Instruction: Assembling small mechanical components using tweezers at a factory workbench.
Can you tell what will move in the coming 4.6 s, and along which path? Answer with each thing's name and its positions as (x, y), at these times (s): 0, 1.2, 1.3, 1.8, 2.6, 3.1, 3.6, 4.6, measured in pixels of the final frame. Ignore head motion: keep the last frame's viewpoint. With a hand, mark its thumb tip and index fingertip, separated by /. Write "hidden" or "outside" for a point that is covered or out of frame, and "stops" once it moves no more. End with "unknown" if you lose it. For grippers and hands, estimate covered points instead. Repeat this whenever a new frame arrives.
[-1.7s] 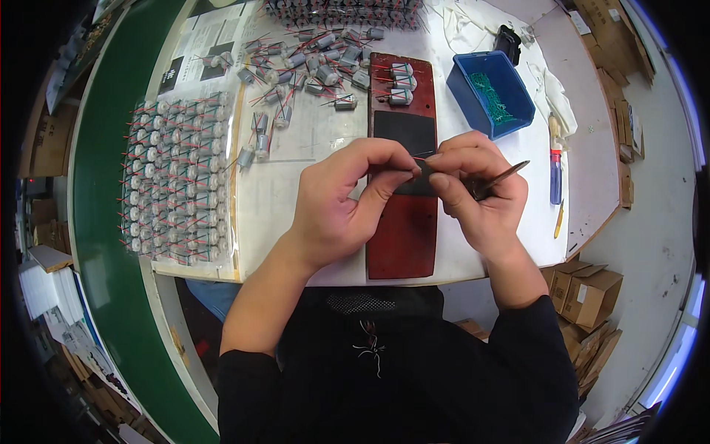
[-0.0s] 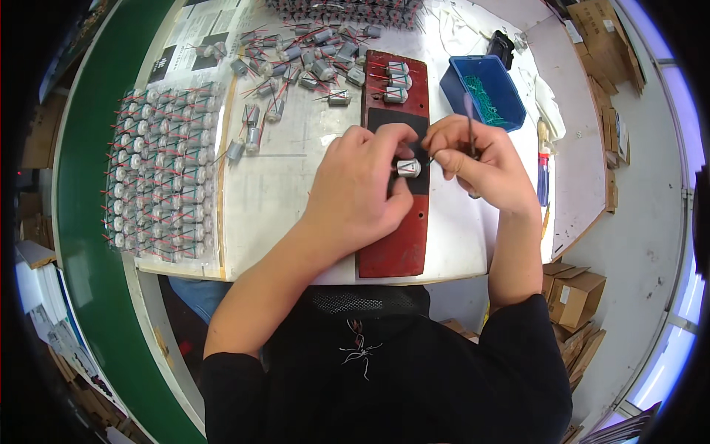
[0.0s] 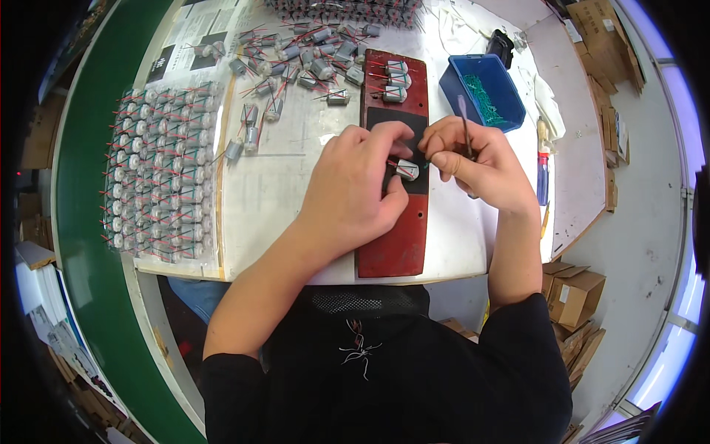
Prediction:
dark-handled flat screwdriver: (468, 143) (446, 144) (445, 144) (426, 144) (454, 147) stops
small green rubber band: (426, 162) (416, 173) (416, 173) (414, 172) (414, 172) (410, 172) (415, 174) hidden
left hand: (410, 186)/(403, 145) (401, 183)/(401, 144) (401, 181)/(401, 143) (401, 181)/(400, 144) (408, 185)/(405, 153) (406, 185)/(403, 146) (408, 186)/(403, 150) (409, 184)/(412, 161)
right hand: (433, 159)/(433, 155) (418, 165)/(424, 160) (419, 165)/(424, 159) (430, 158)/(424, 149) (419, 171)/(428, 164) (417, 174)/(422, 166) (419, 175)/(423, 166) (420, 173)/(431, 166)

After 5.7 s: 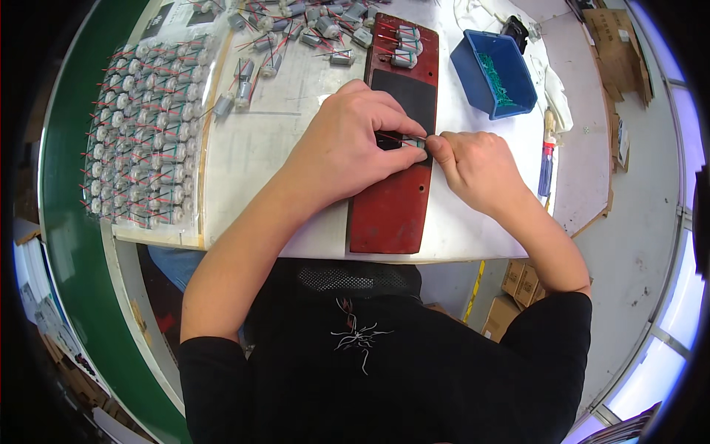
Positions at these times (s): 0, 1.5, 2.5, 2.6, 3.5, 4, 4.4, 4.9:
dark-handled flat screwdriver: (427, 138) (488, 78) (545, 87) (545, 93) (484, 122) (492, 121) (467, 120) (465, 120)
small silver motor with wires: (413, 142) (401, 75) stops
small silver motor with wires: (342, 58) hidden (356, 77) (392, 110) (405, 126) (413, 134) stops
small green rubber band: hidden hidden hidden (499, 78) (430, 119) (430, 120) (420, 136) (419, 137)
left hand: (412, 154)/(415, 134) (378, 73)/(379, 49) (368, 95)/(364, 60) (391, 124)/(394, 86) (420, 136)/(413, 119) (413, 141)/(412, 126) (401, 146)/(408, 133) (401, 146)/(406, 133)
right hand: (424, 145)/(453, 164) (493, 96)/(493, 91) (508, 77)/(509, 74) (506, 79)/(507, 74) (439, 117)/(435, 114) (440, 122)/(440, 114) (426, 130)/(427, 126) (421, 130)/(425, 124)

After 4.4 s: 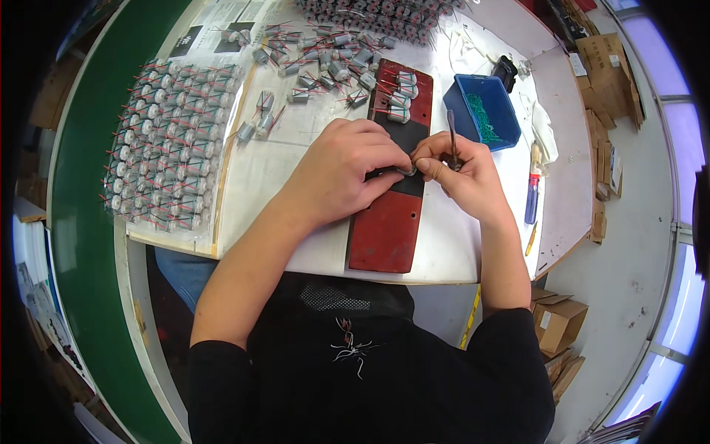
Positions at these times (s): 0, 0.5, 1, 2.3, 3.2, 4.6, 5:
dark-handled flat screwdriver: (454, 154) (452, 155) (449, 152) (439, 150) (447, 141) (443, 152) (445, 149)
left hand: (395, 177)/(402, 167) (396, 178)/(400, 166) (396, 177)/(400, 166) (405, 174)/(402, 153) (406, 176)/(409, 159) (409, 178)/(399, 141) (407, 176)/(405, 151)
right hand: (418, 164)/(418, 161) (414, 164)/(417, 159) (415, 164)/(418, 159) (419, 161)/(423, 157) (431, 161)/(438, 153) (414, 165)/(415, 159) (412, 167)/(420, 163)

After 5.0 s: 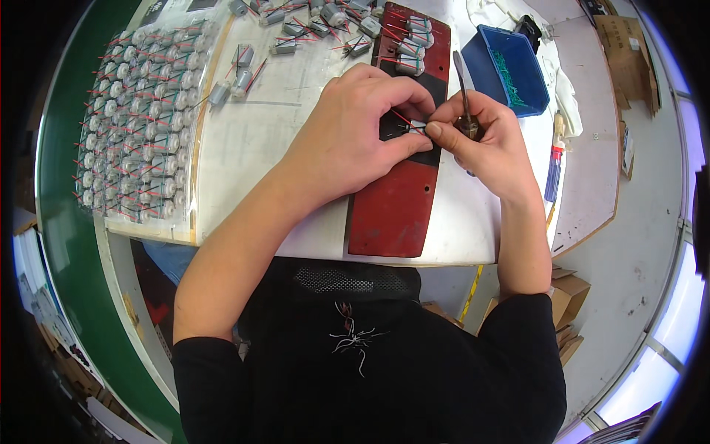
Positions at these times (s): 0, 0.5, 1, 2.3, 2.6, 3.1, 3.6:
dark-handled flat screwdriver: (466, 111) (440, 131) (435, 124) (510, 137) (503, 139) (494, 136) (493, 136)
small silver motor with wires: (418, 128) (420, 130) (422, 127) (396, 78) (392, 76) (392, 76) (396, 81)
left hand: (420, 141)/(418, 110) (420, 142)/(424, 120) (418, 140)/(422, 118) (404, 89)/(397, 44) (395, 11)/(359, 7) (396, 8)/(367, 19) (405, 15)/(377, 32)
right hand: (426, 129)/(435, 125) (444, 133)/(466, 149) (440, 125)/(457, 136) (538, 113)/(496, 161) (523, 106)/(488, 161) (514, 105)/(479, 160) (512, 105)/(477, 158)

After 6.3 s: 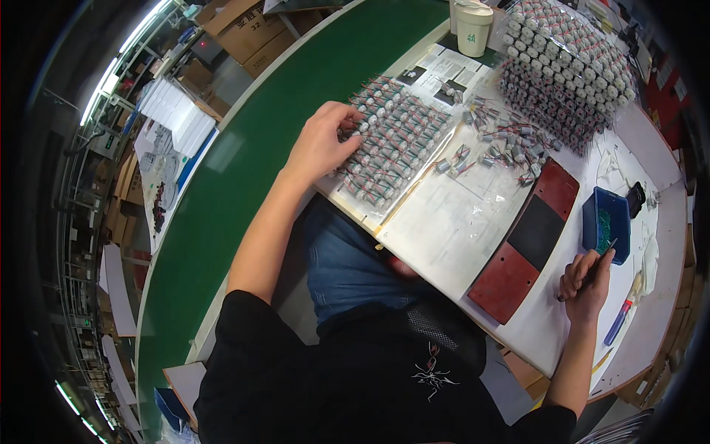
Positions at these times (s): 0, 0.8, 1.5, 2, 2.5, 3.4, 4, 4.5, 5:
dark-handled flat screwdriver: (592, 269) (593, 268) (593, 268) (593, 269) (593, 267) (596, 270) (598, 272) (617, 227) (608, 232)
small silver motor with wires: (442, 166) (442, 166) (442, 166) (442, 166) (442, 166) (442, 166) (442, 166) (449, 169) (455, 171)
left hand: (362, 136)/(357, 118) (348, 147)/(346, 134) (349, 147)/(339, 144) (350, 147)/(344, 129) (336, 158)/(328, 118) (329, 162)/(328, 132) (351, 179)/(351, 136) (464, 191)/(476, 171) (465, 195)/(473, 183)

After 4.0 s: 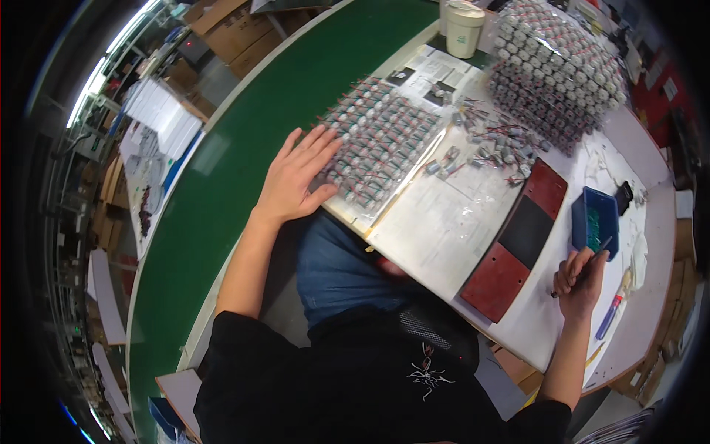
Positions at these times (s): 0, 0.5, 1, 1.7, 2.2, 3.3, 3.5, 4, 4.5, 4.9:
dark-handled flat screwdriver: (586, 266) (604, 222) (595, 227) (608, 238) (590, 248) (568, 242) (564, 243) (560, 247) stops
small silver motor with wires: (433, 168) (437, 169) (442, 171) (526, 231) (529, 237) (533, 222) (533, 236) stops
small green rubber band: hidden hidden hidden (594, 225) (562, 237) (542, 231) (536, 239) (532, 246) stops
left hand: (336, 182)/(337, 138) (450, 191)/(462, 171) (451, 195)/(459, 182) (520, 248)/(525, 224) (519, 248)/(524, 234) (523, 234)/(528, 221) (519, 243)/(527, 232) (517, 246)/(521, 240) stops
right hand: (604, 247)/(578, 275) (599, 231)/(602, 226) (590, 236)/(591, 232) (596, 229)/(599, 228) (570, 234)/(571, 231) (549, 231)/(546, 231) (542, 236)/(541, 236) (536, 246)/(536, 243) stops

